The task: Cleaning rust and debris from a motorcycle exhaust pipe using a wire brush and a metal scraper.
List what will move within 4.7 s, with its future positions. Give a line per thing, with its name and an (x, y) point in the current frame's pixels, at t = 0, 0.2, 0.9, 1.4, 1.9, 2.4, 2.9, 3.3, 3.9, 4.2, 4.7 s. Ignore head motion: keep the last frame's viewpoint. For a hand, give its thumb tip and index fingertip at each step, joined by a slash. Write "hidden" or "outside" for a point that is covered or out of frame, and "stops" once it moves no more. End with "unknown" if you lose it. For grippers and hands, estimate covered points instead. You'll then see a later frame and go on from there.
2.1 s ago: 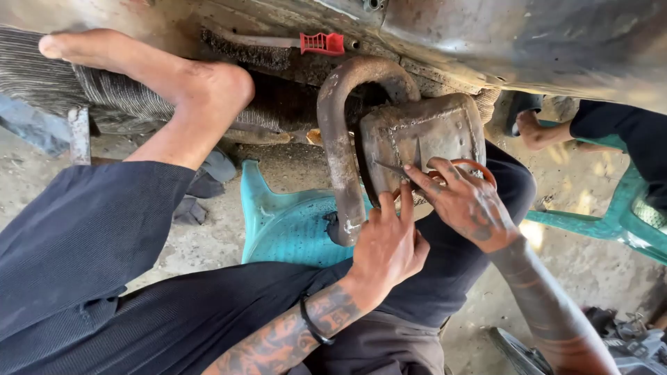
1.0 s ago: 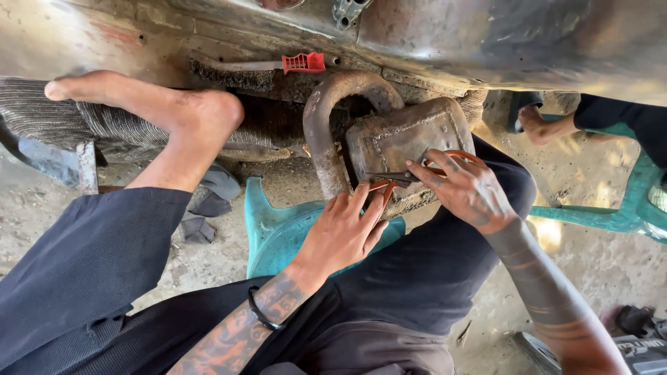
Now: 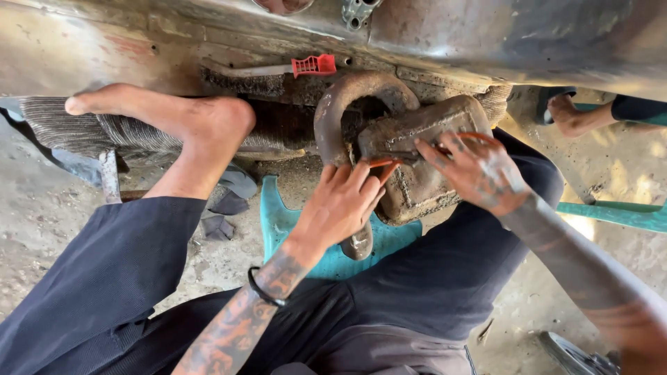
orange-handled scissors: (415, 157) (415, 161) (420, 160) (424, 164) (425, 170) (423, 174) (419, 170) (422, 183) (416, 188) (418, 189) (413, 198)
left hand: (382, 191)/(370, 188) (386, 194)/(373, 191) (386, 196)/(372, 192) (386, 195)/(370, 193) (386, 198)/(368, 198) (382, 200)/(364, 197) (375, 197)/(360, 192) (379, 208)/(365, 204) (372, 211)/(362, 207) (376, 212)/(366, 205) (375, 207)/(375, 190)
right hand: (441, 149)/(417, 138) (443, 157)/(418, 144) (443, 159)/(420, 144) (444, 164)/(424, 145) (444, 179)/(430, 154) (439, 187)/(426, 161) (429, 185)/(424, 160) (434, 202)/(432, 178) (429, 209)/(423, 176) (435, 218)/(427, 176) (437, 227)/(419, 199)

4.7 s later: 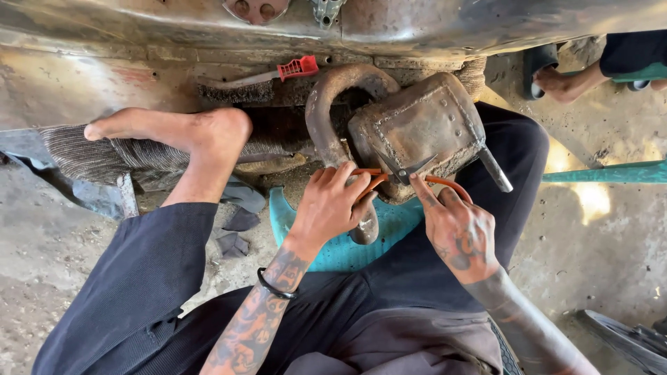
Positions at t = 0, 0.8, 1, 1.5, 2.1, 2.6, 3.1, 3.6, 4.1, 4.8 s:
orange-handled scissors: (404, 175) (400, 165) (400, 166) (393, 171) (390, 159) (390, 157) (383, 147) (381, 140) (390, 153) (375, 142)
left hand: (370, 190)/(368, 175) (371, 175)/(375, 153) (371, 181)/(375, 161) (363, 182)/(366, 167) (364, 174)/(367, 154) (366, 169)/(366, 154) (360, 161)/(360, 144) (358, 155)/(356, 138) (369, 162)/(367, 147) (351, 158)/(347, 145)
right hand: (431, 199)/(410, 175) (421, 181)/(401, 157) (424, 188)/(403, 164) (409, 186)/(394, 169) (419, 172)/(396, 153) (415, 167)/(396, 153) (408, 158)/(390, 142) (407, 148)/(387, 134) (418, 162)/(399, 150) (404, 158)/(384, 135)

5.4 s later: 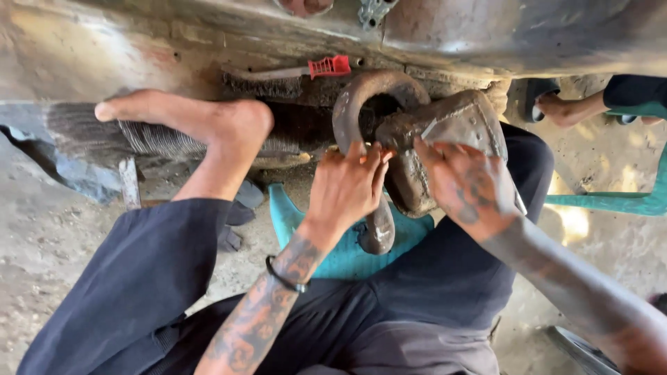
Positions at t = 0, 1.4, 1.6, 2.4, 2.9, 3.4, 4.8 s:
orange-handled scissors: (409, 146) (451, 149) (452, 150) (451, 138) (454, 139) (457, 142) outside
left hand: (387, 162)/(381, 149) (416, 169)/(408, 153) (418, 173)/(412, 155) (419, 161)/(412, 144) (421, 160)/(414, 145) (428, 164)/(419, 148) (225, 163)/(196, 124)
right hand: (445, 171)/(429, 149) (469, 146)/(444, 141) (474, 150)/(449, 146) (467, 143)/(446, 135) (473, 143)/(451, 135) (476, 147)/(454, 140) outside

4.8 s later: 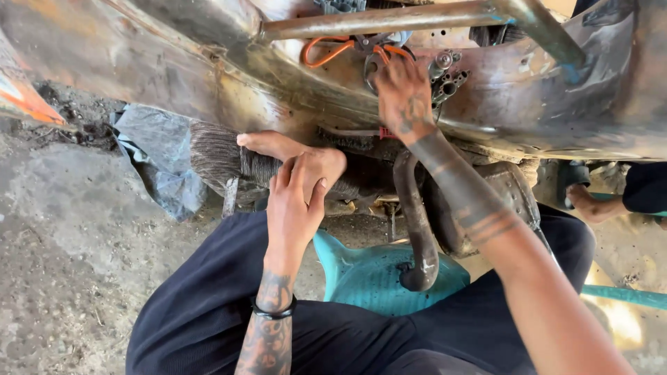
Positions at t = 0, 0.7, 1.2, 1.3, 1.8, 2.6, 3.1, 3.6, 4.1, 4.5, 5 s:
orange-handled scissors: (361, 46) (372, 59) (372, 59) (372, 59) (372, 59) (372, 59) (372, 59) (372, 59) (372, 59) hidden hidden
red-handled wire brush: (360, 133) (457, 175) (455, 197) (446, 175) (478, 228) (451, 167) (474, 248) (490, 267) (442, 166) (465, 220) (458, 263)
left hand: (319, 183)/(306, 154) (363, 202)/(362, 190) (431, 229)/(400, 206) stops
right hand: (380, 75)/(378, 74) (484, 221)/(489, 185) (476, 235)/(476, 200) (466, 200)/(466, 172) (507, 264)/(495, 231) (471, 198)/(468, 169) (510, 289)/(495, 251) (519, 308)/(508, 269) (472, 205)/(464, 175) (480, 261)/(475, 231) (481, 301)/(472, 267)

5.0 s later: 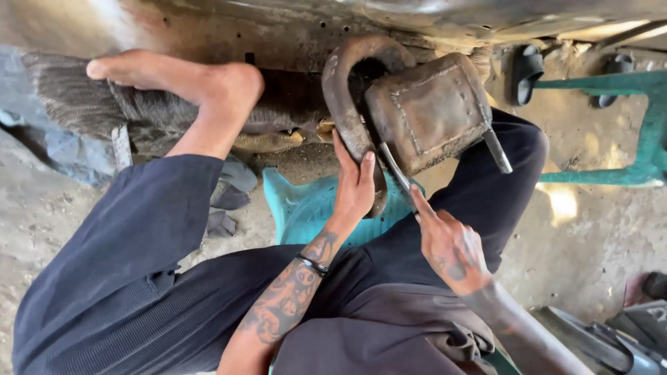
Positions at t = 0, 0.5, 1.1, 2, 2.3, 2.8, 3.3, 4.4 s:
red-handled wire brush: (402, 182) (394, 164) (376, 142) (388, 160) (360, 112) (389, 161) (441, 123) (388, 142)
left hand: (369, 152)/(333, 128) (367, 153)/(335, 127) (359, 149)/(335, 120) (359, 154)/(335, 126) (360, 154)/(335, 127) (359, 151)/(334, 124) (361, 151)/(335, 124) (349, 137)/(348, 124)
right hand: (424, 220)/(414, 186) (404, 202)/(400, 165) (386, 191)/(382, 155) (402, 203)/(397, 169) (374, 152)/(367, 116) (399, 196)/(397, 166) (442, 158)/(445, 128) (410, 173)/(398, 145)

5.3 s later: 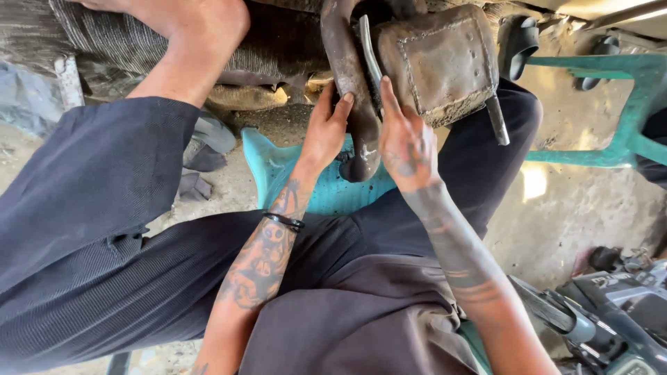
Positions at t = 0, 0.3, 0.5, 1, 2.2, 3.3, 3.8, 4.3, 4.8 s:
red-handled wire brush: (375, 71) (398, 134) (374, 64) (375, 61) (377, 72) (383, 65) (401, 97) (508, 86) (519, 112)
left hand: (346, 95)/(336, 81) (351, 94)/(340, 78) (350, 92)/(341, 74) (350, 91)/(348, 78) (351, 97)/(338, 78) (350, 93)/(344, 78) (351, 92)/(343, 78) (350, 92)/(342, 76) (432, 159)/(413, 120)
right hand: (389, 112)/(388, 75) (415, 173)/(409, 142) (385, 105)/(385, 71) (393, 113)/(390, 68) (409, 130)/(396, 84) (408, 101)/(399, 69) (420, 126)/(414, 92) (507, 124)/(516, 93) (508, 145)/(517, 126)

